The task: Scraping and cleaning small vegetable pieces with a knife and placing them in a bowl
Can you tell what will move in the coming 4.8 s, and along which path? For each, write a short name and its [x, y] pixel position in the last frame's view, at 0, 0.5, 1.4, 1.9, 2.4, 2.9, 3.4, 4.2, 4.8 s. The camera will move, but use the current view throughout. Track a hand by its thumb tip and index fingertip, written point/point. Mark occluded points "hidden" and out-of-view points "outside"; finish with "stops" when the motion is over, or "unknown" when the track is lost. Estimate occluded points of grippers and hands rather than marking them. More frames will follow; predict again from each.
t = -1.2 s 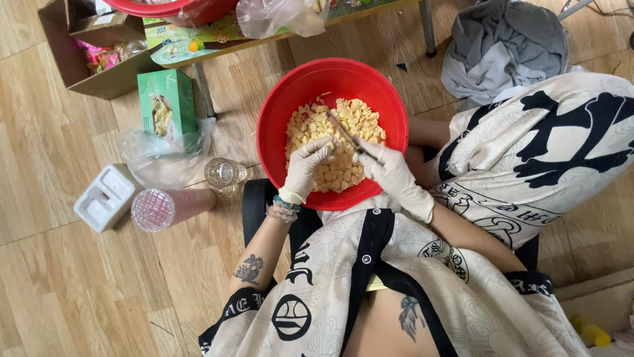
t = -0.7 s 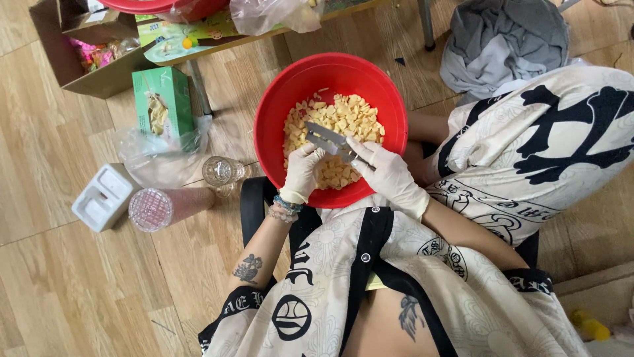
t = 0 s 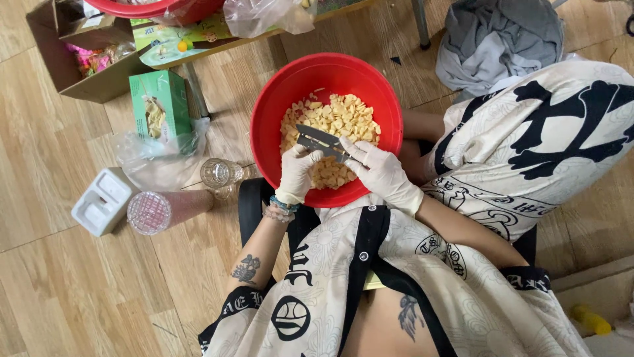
left hand: [328, 151]/[321, 138] [328, 148]/[320, 140] [313, 139]/[317, 132] [325, 151]/[319, 138] [323, 148]/[323, 147] [316, 145]/[314, 135] [323, 148]/[318, 139] [323, 146]/[321, 144] [316, 146]/[314, 138]

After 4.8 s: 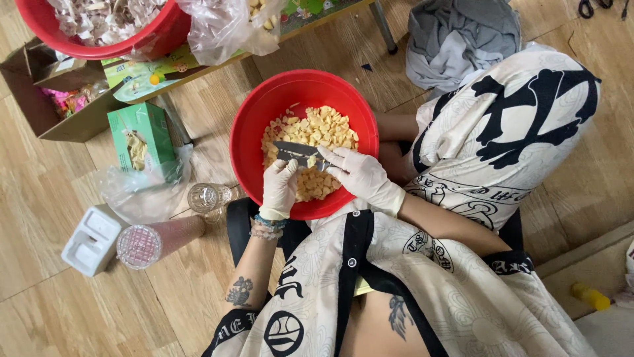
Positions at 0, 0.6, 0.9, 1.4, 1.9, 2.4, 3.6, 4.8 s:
slotted metal peeler knife: [309, 157] [309, 155] [309, 155] [310, 151] [314, 144] [310, 155] stops
left hand: [297, 160]/[295, 153] [300, 157]/[299, 150] [301, 155]/[304, 153] [302, 155]/[304, 152] [309, 157]/[301, 147] [304, 159]/[301, 154] [303, 160]/[303, 150] [309, 162]/[309, 154]

